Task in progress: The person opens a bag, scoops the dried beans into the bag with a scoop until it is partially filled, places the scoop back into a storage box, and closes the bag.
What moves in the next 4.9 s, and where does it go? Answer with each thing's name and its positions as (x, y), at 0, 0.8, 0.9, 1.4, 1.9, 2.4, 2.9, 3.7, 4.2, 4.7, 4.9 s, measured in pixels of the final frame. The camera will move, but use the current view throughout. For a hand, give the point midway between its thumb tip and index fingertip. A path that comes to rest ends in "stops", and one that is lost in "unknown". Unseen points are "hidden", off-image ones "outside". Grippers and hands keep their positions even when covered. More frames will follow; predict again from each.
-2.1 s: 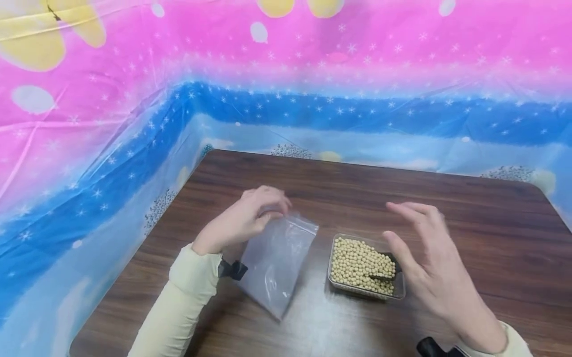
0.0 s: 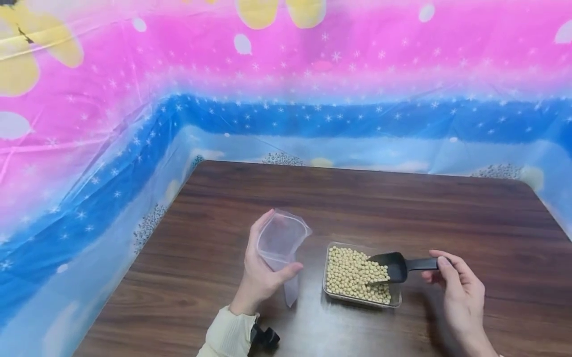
clear plastic zip bag: (283, 248) (299, 253) stops
black plastic scoop: (399, 267) (395, 259) (402, 251) (369, 223) (356, 229) (358, 229) (357, 230) (388, 255) (384, 260) (391, 250) (400, 233)
left hand: (282, 235) (297, 243) (298, 244) (301, 246) (302, 246) (301, 246) (301, 246) (297, 242) stops
right hand: (422, 252) (419, 251) (426, 243) (403, 216) (390, 221) (394, 224) (391, 226) (402, 233) (393, 242) (404, 230) (416, 221)

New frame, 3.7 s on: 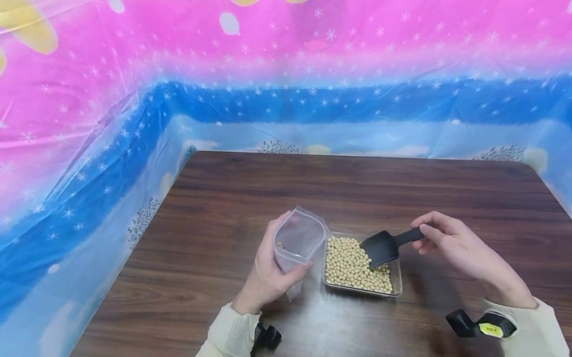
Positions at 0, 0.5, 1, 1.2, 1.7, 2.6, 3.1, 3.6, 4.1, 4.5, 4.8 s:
black plastic scoop: (389, 245) (385, 250) (392, 240) (401, 222) (383, 209) (364, 219) (361, 224) (381, 217) (396, 251) (382, 253) (379, 253)
right hand: (404, 222) (394, 231) (406, 220) (418, 210) (419, 206) (403, 218) (400, 223) (421, 213) (405, 230) (396, 237) (394, 241)

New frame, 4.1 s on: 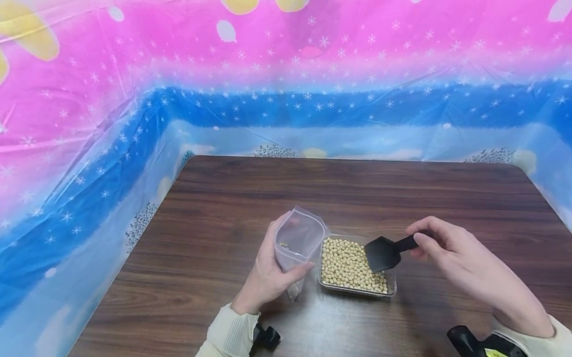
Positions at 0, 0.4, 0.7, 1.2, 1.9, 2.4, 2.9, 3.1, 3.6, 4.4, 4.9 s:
black plastic scoop: (390, 251) (377, 253) (374, 254) (385, 248) (400, 223) (369, 218) (350, 227) (348, 227) (351, 230) (391, 256) (384, 257)
right hand: (398, 230) (390, 237) (388, 241) (402, 236) (415, 217) (400, 214) (386, 226) (383, 230) (390, 231) (397, 235) (394, 238)

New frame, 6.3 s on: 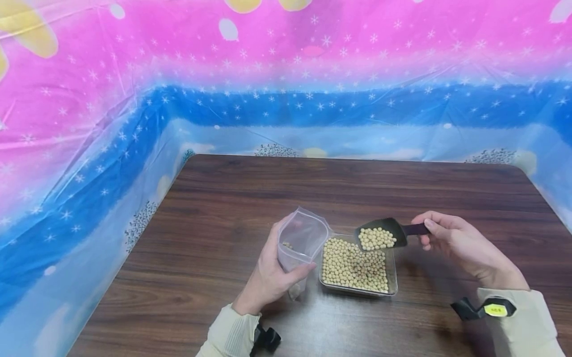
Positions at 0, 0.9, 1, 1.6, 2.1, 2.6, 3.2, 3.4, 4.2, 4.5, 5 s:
black plastic scoop: (393, 233) (360, 215) (357, 217) (358, 220) (358, 222) (354, 225) (354, 224) (353, 226) (392, 261) (386, 262) (381, 263)
right hand: (405, 221) (396, 214) (394, 215) (396, 218) (398, 221) (395, 227) (391, 230) (392, 228) (400, 240) (404, 246) (401, 254)

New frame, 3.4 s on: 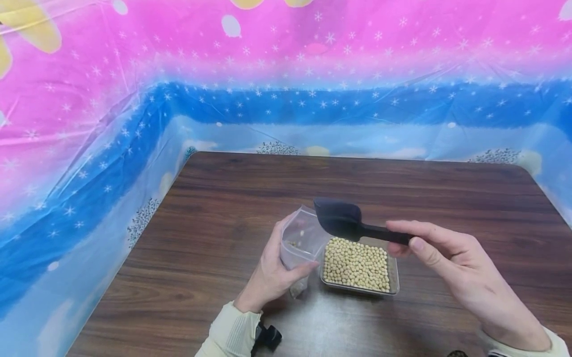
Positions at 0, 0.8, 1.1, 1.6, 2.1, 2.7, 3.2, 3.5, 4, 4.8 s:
black plastic scoop: (355, 225) (393, 261) (388, 261) (383, 262) (387, 257) (399, 217) (369, 211) (364, 212) (360, 211) (362, 206)
right hand: (394, 228) (402, 240) (405, 246) (403, 254) (408, 254) (426, 224) (409, 213) (406, 213) (402, 211) (406, 208)

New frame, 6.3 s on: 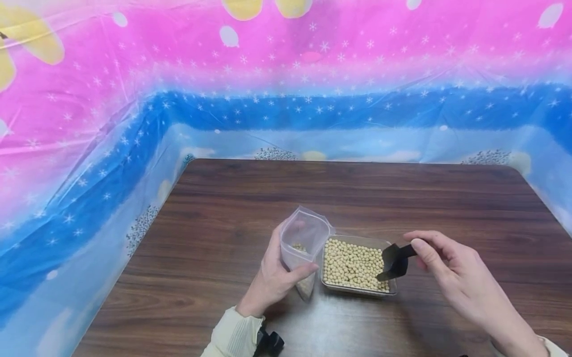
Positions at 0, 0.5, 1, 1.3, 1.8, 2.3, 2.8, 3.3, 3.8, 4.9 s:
black plastic scoop: (398, 259) (388, 265) (381, 266) (378, 267) (384, 261) (399, 233) (373, 208) (359, 205) (364, 202) (359, 208)
right hand: (397, 238) (397, 244) (401, 256) (398, 257) (408, 253) (425, 232) (414, 207) (407, 201) (413, 197) (410, 204)

